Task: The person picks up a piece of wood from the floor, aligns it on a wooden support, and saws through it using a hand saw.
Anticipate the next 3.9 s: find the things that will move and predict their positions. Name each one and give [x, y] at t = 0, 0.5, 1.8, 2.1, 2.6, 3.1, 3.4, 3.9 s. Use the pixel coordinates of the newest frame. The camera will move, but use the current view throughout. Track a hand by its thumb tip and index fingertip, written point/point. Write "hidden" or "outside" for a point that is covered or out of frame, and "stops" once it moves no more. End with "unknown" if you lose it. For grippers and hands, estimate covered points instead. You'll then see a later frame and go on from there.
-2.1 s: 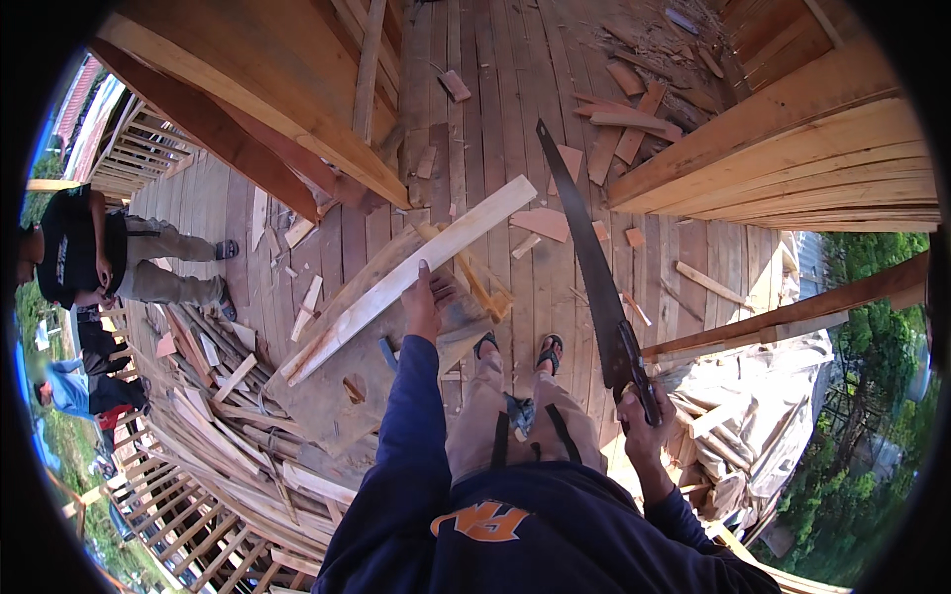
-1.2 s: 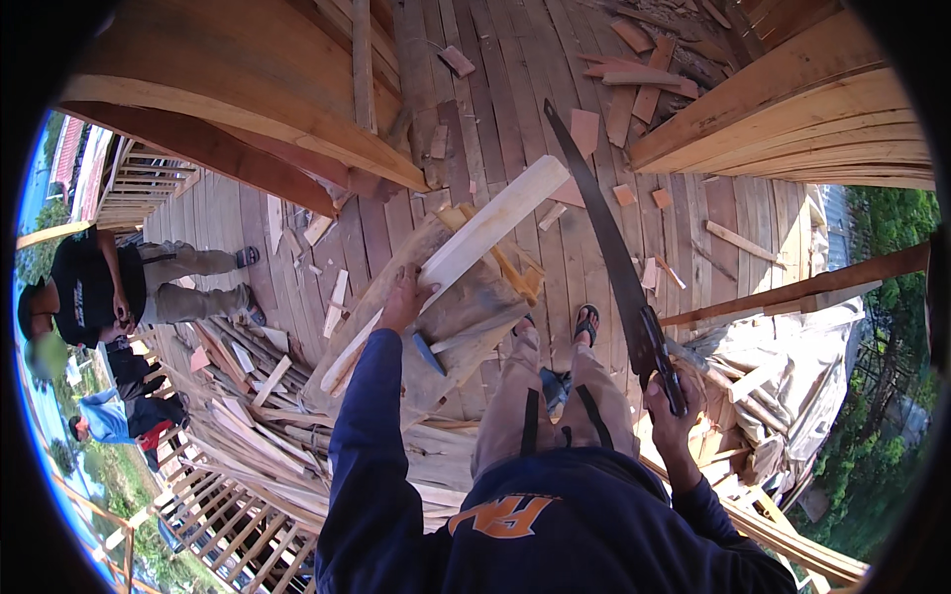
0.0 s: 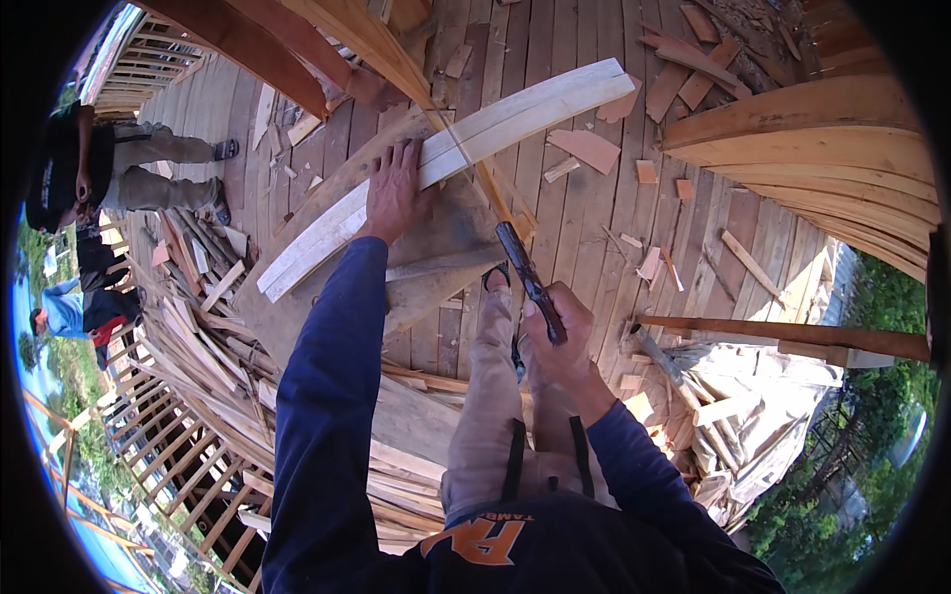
hand saw: [496, 211] [484, 189] [479, 199] [484, 203] [502, 262] [480, 207] [480, 212] [485, 226]
left hand: [435, 186]/[416, 139] [444, 173]/[417, 138] [422, 137]/[414, 139] [419, 136]/[416, 138] [421, 134]/[415, 139] [424, 138]/[417, 141] [431, 144]/[421, 142] [421, 140]/[414, 138]
right hand: [526, 303]/[543, 311] [523, 305]/[539, 306] [520, 313]/[536, 306] [522, 321]/[535, 309] [557, 399]/[566, 355] [530, 342]/[539, 297] [537, 344]/[547, 301] [525, 345]/[537, 299]

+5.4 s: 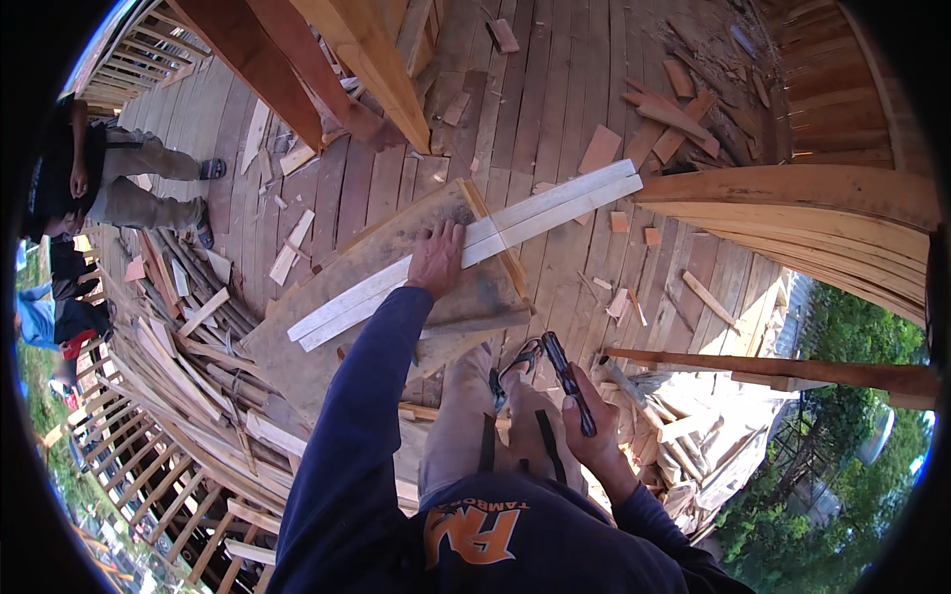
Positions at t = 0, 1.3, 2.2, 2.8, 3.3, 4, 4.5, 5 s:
hand saw: [528, 300] [498, 233] [522, 292] [487, 212] [481, 208] [483, 224] [492, 206] [490, 202]
long pale wood strip: [465, 236] [473, 243] [472, 242] [477, 240] [473, 240] [472, 258] [481, 242] [477, 237]
left hand: [471, 261]/[456, 231] [481, 280]/[471, 242] [477, 277]/[468, 244] [484, 276]/[478, 238] [484, 275]/[476, 238] [478, 301]/[474, 260] [482, 282]/[477, 251] [483, 274]/[472, 233]
right hand: [568, 400]/[574, 365] [543, 312]/[551, 284] [574, 382]/[581, 348] [531, 279]/[537, 261] [524, 265]/[531, 253] [516, 277]/[524, 270] [524, 277]/[533, 260] [528, 258]/[534, 241]

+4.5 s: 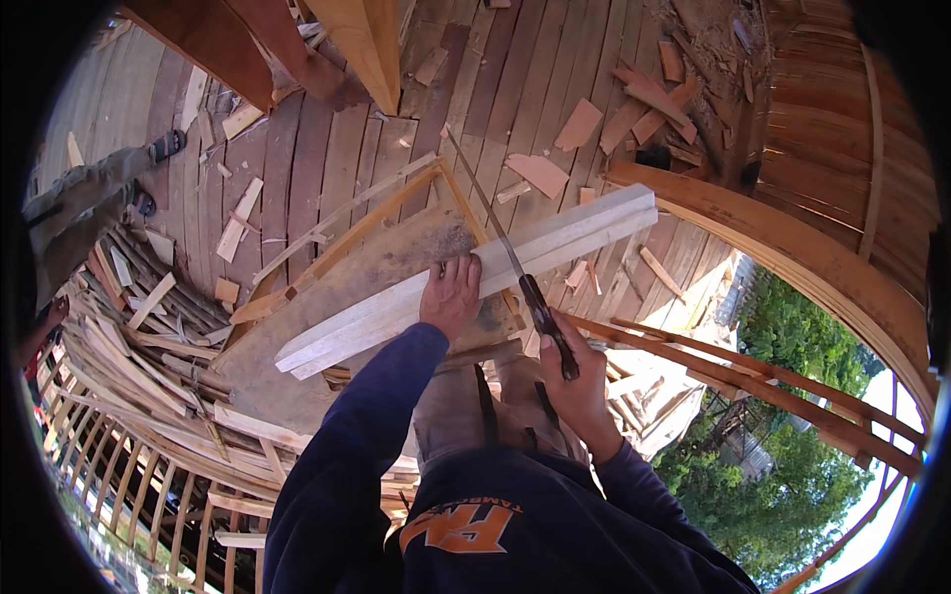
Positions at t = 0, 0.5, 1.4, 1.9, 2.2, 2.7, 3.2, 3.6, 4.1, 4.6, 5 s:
hand saw: [510, 252] [509, 250] [573, 324] [559, 340] [566, 325] [553, 297] [499, 185] [609, 272] [611, 328] [570, 357] [564, 367]
long pale wood strip: [474, 258] [470, 253] [475, 249] [470, 249] [461, 232] [462, 229] [461, 227] [374, 280] [323, 319] [309, 346] [309, 346]
left hand: [475, 301]/[470, 269] [476, 291]/[465, 248] [485, 278]/[465, 234] [481, 254]/[465, 235] [472, 235]/[454, 213] [463, 240]/[452, 217] [466, 249]/[459, 224] [461, 243]/[451, 216] [379, 279]/[365, 253] [460, 287]/[460, 264] [460, 290]/[458, 267]
right hand: [545, 340]/[549, 315] [549, 321]/[551, 295] [611, 427]/[619, 388] [597, 434]/[605, 401] [605, 420]/[613, 385] [595, 399]/[598, 365] [530, 245]/[530, 239] [671, 418]/[670, 375] [649, 442]/[649, 410] [604, 441]/[613, 408] [594, 450]/[602, 417]

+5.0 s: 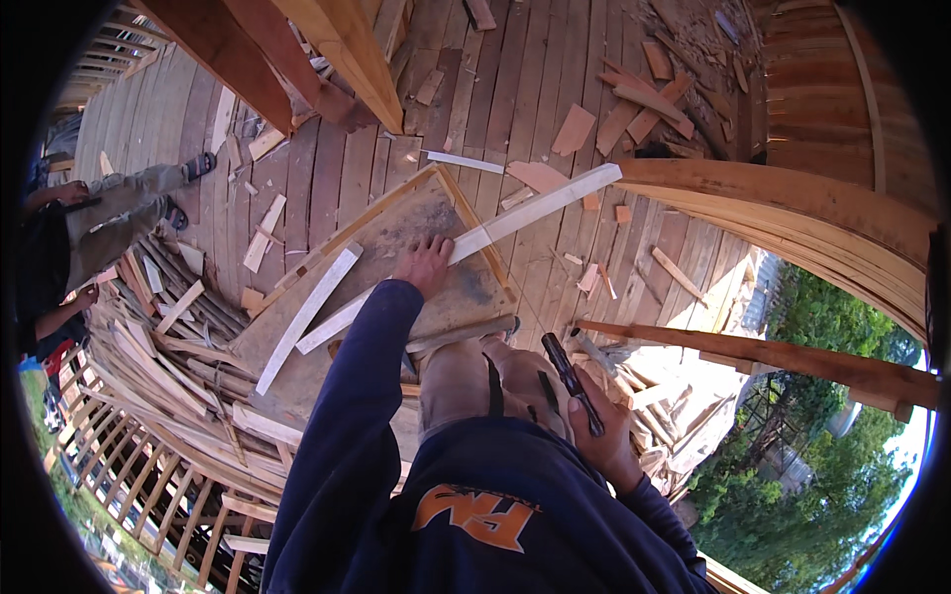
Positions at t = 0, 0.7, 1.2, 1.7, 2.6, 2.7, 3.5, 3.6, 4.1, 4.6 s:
hand saw: [532, 312] [541, 336] [492, 240] [495, 244] [487, 213] [483, 214] [546, 338] [513, 259] [561, 322] [582, 321]
long pale wood strip: [306, 315] [306, 315] [306, 315] [306, 315] [306, 315] [306, 315] [306, 315] [306, 315] [306, 315] [329, 281]
long pale wood strip: [459, 248] [461, 249] [462, 252] [462, 249] [471, 246] [469, 251] [463, 248] [468, 244] [398, 284] [349, 286]
left hand: [449, 267]/[446, 245] [451, 269]/[449, 248] [451, 270]/[451, 251] [448, 271]/[448, 249] [453, 263]/[454, 242] [452, 267]/[452, 246] [449, 268]/[447, 249] [453, 268]/[451, 247] [448, 266]/[445, 247] [391, 255]/[375, 234]
right hand: [572, 403]/[580, 368] [577, 427]/[586, 391] [521, 302]/[526, 279] [518, 314]/[527, 285] [494, 246]/[498, 234] [499, 258]/[503, 245] [583, 420]/[590, 384] [546, 336]/[551, 310] [605, 441]/[611, 413] [615, 402]/[624, 367]

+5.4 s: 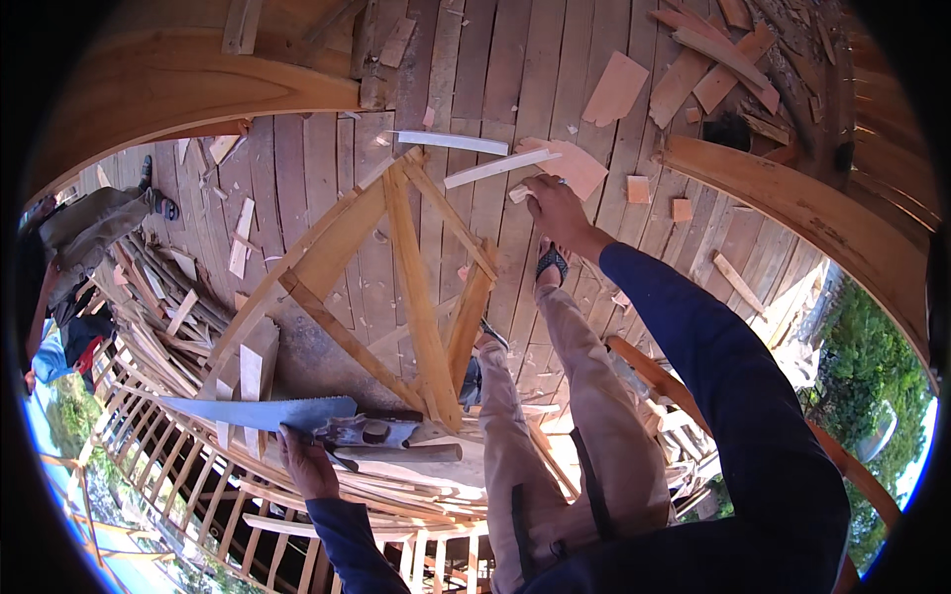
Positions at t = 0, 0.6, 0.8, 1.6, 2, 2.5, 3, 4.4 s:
hand saw: [297, 416] [332, 471] [295, 421] [295, 421] [295, 421] [295, 421] [295, 421] [249, 414]
short pale wood offcut with splintered tip: [452, 141] [452, 141] [452, 141] [445, 141] [584, 227] outside outside [350, 503]
short pale wood offcut: [499, 166] [505, 169] [535, 222] [548, 377] [556, 345] [472, 509] [398, 590] [349, 497]
left hand: [280, 434]/[281, 417] [271, 473]/[263, 463] [329, 494]/[298, 488] [561, 377]/[544, 367] [575, 372]/[536, 352] [479, 504]/[502, 479] outside/[408, 577] [313, 507]/[328, 481]
right hand: [527, 202]/[522, 184] [558, 163]/[568, 175] [601, 207]/[613, 216] [488, 163]/[488, 144] [640, 294]/[640, 249] [648, 562]/[716, 554] [563, 584]/[589, 575] [316, 517]/[287, 506]

